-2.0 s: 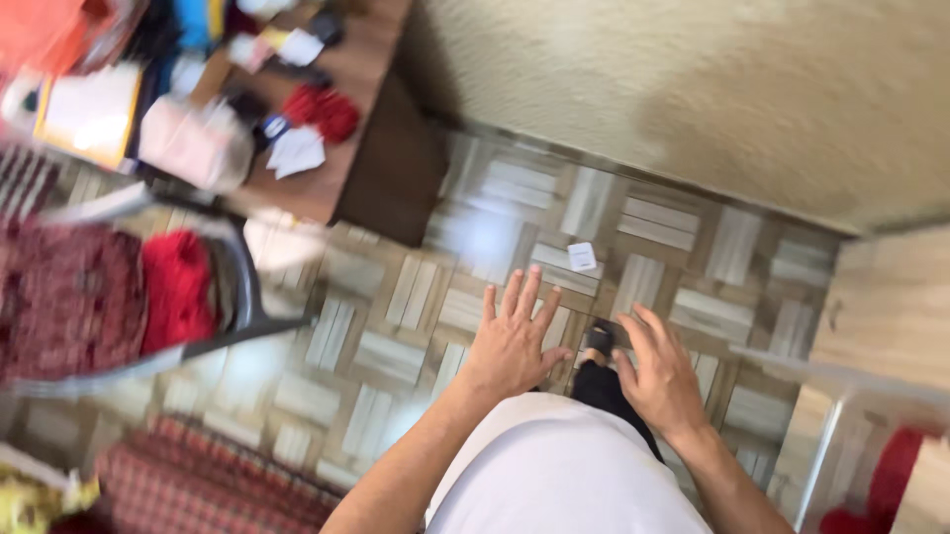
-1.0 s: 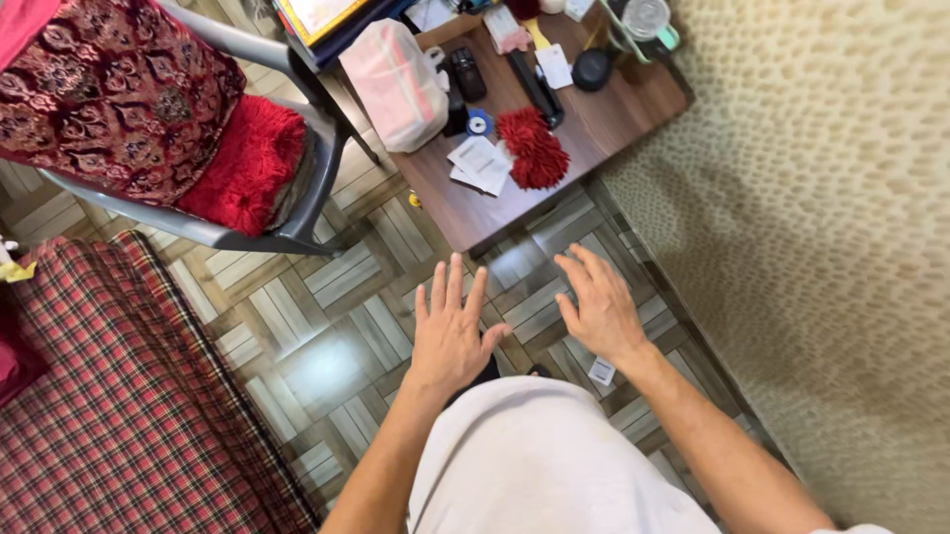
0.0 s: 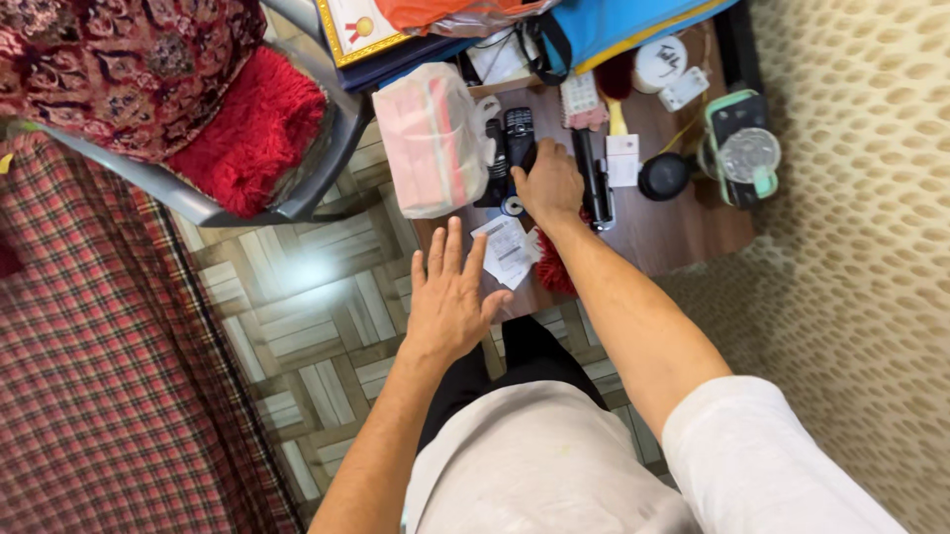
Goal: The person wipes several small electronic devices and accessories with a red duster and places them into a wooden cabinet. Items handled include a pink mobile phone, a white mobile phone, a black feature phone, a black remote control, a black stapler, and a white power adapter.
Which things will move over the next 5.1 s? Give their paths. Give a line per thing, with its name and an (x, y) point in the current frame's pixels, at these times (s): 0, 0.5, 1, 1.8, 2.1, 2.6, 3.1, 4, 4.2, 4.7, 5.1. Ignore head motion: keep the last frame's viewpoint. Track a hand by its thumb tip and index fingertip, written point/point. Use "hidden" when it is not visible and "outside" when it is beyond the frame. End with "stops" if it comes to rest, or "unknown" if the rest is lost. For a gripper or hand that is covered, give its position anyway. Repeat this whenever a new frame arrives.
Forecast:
black feature phone with rounded body: (520, 136) (524, 130) (513, 235) (504, 248) (521, 242) (514, 228) (519, 217) (492, 188) (494, 203) (512, 216) (557, 256)
fluffy red duster: (552, 267) (552, 267) (552, 267) (539, 237) (555, 204) (567, 190) (557, 184) (531, 279) (554, 229) (551, 206) (550, 214)
left hand: (509, 296)/(477, 233) (489, 275)/(461, 217) (500, 201)/(519, 228) (498, 219)/(523, 227) (510, 226)/(528, 242) (502, 215)/(522, 230) (499, 199)/(523, 221) (473, 183)/(502, 181) (471, 193)/(504, 193) (498, 215)/(518, 200) (545, 267)/(553, 250)
right hand: (514, 170)/(541, 148) (526, 161)/(547, 135) (546, 244)/(527, 200) (554, 261)/(552, 228) (565, 221)/(567, 186) (571, 212)/(573, 179) (571, 201)/(573, 166) (546, 274)/(533, 245) (563, 244)/(562, 214) (533, 242)/(556, 204) (553, 280)/(577, 241)

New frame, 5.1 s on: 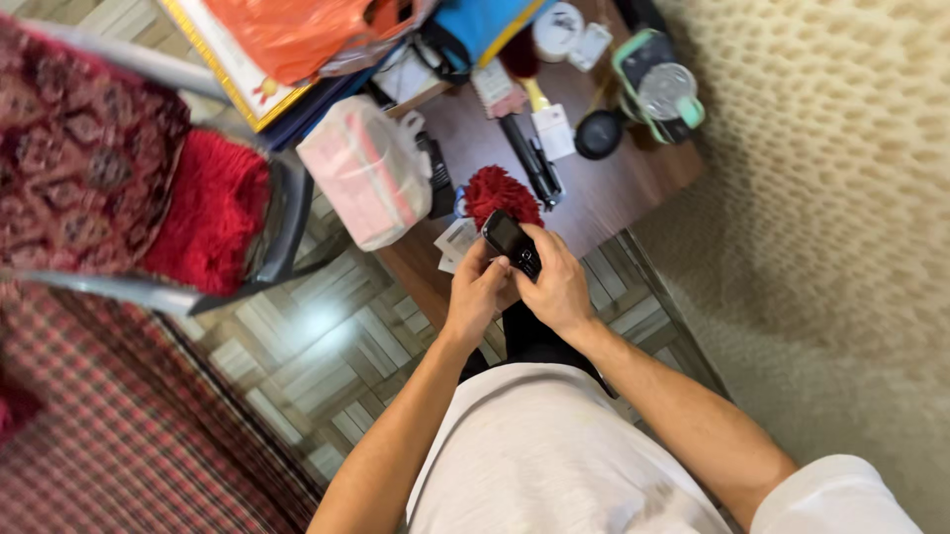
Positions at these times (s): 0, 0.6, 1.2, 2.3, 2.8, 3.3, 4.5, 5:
black feature phone with rounded body: (512, 245) (583, 405) outside outside outside outside hidden hidden
left hand: (505, 258)/(509, 240) (548, 399)/(582, 368) outside outside outside outside outside outside
right hand: (513, 269)/(522, 226) (567, 423)/(600, 389) outside outside outside outside outside outside

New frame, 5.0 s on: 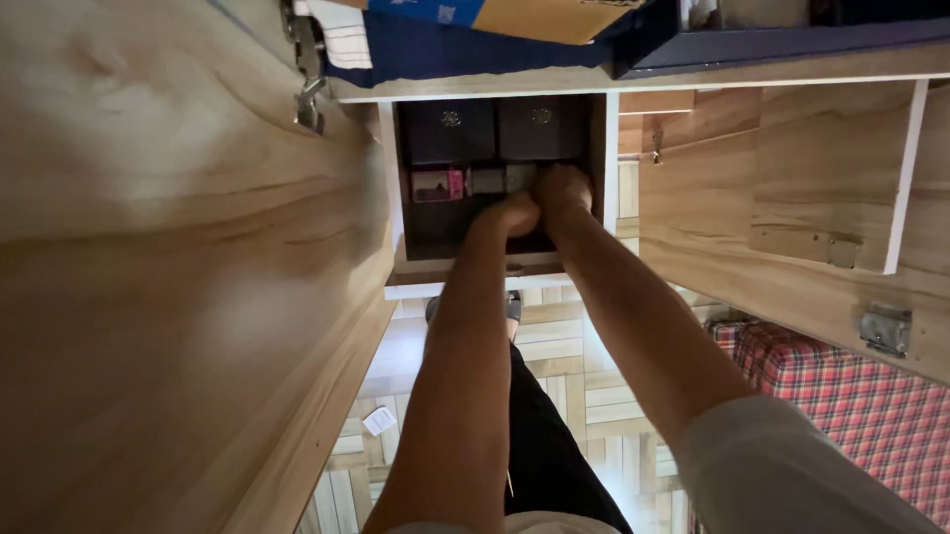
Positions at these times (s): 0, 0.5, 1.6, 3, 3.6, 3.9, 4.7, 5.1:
left hand: (540, 211)/(541, 216) (515, 237)/(512, 229) (510, 357)/(466, 286) outside outside outside outside outside
right hand: (545, 185)/(550, 188) (544, 242)/(541, 240) (562, 336)/(605, 273) outside outside outside outside outside

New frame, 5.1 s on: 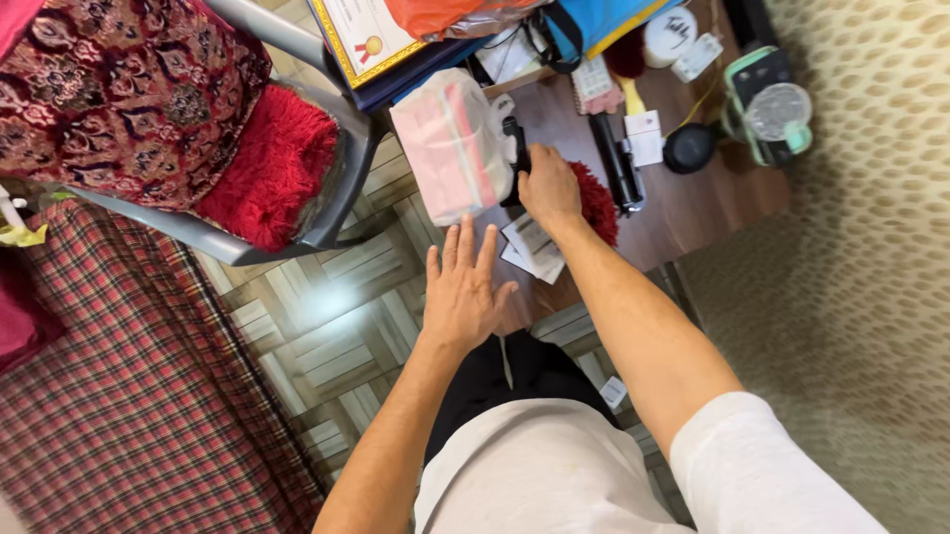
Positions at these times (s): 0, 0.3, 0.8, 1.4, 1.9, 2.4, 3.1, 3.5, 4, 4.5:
slim black keypad phone: (517, 147) (517, 140) (541, 133) (500, 209) (525, 204) (553, 162) (558, 192) (534, 160) (537, 156) (529, 177)
fluffy red duster: (594, 205) (594, 205) (594, 205) (564, 181) (597, 190) (584, 209) (622, 159) (559, 241) (565, 201) (551, 279)
left hand: (513, 286)/(489, 227) (490, 264)/(465, 205) (496, 219)/(487, 184) (485, 179)/(507, 179) (510, 183)/(535, 180) (548, 173)/(567, 169) (565, 174)/(584, 159) (533, 167)/(553, 147) (544, 168)/(566, 159) (526, 167)/(539, 142)
right hand: (522, 174)/(531, 154) (528, 161)/(530, 142) (539, 148)/(554, 144) (549, 219)/(576, 175) (611, 212)/(616, 170) (584, 224)/(595, 181) (634, 155)/(653, 125) (578, 257)/(569, 226) (582, 242)/(585, 202) (568, 274)/(565, 253)

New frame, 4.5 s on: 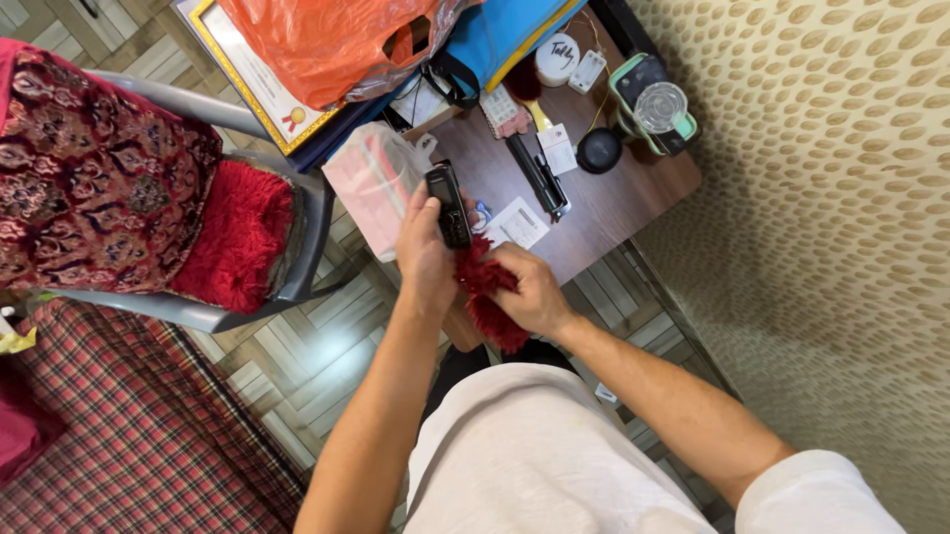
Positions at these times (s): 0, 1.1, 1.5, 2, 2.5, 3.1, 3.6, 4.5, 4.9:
slim black keypad phone: (448, 206) (592, 274) (654, 411) outside outside outside outside outside outside
fluffy red duster: (488, 292) (510, 222) (510, 222) (510, 222) hidden hidden hidden hidden hidden
left hand: (433, 201)/(442, 176) (563, 274)/(572, 235) (609, 370)/(639, 339) outside outside outside outside outside outside
right hand: (491, 286)/(484, 268) (560, 292)/(586, 271) (612, 411)/(651, 401) outside outside outside outside outside outside

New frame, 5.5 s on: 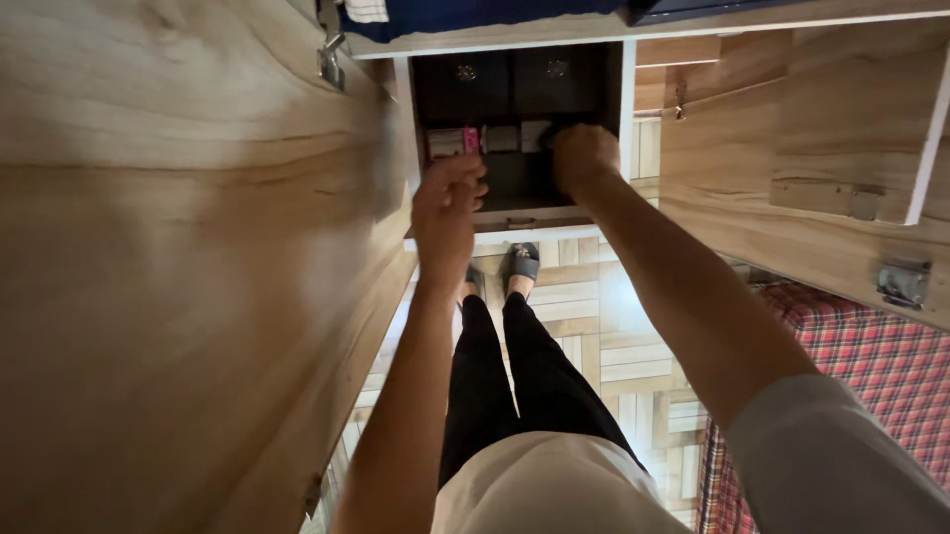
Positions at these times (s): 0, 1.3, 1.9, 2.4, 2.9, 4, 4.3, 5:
slim black keypad phone: (551, 139) (579, 146) (579, 146) hidden hidden hidden hidden hidden
left hand: (469, 180)/(477, 163) (497, 170)/(501, 148) (520, 218)/(527, 185) (579, 414)/(581, 334) (646, 526)/(703, 481) outside outside outside
right hand: (567, 164)/(567, 160) (524, 180)/(540, 163) (597, 234)/(592, 199) (632, 416)/(660, 369) outside outside outside outside

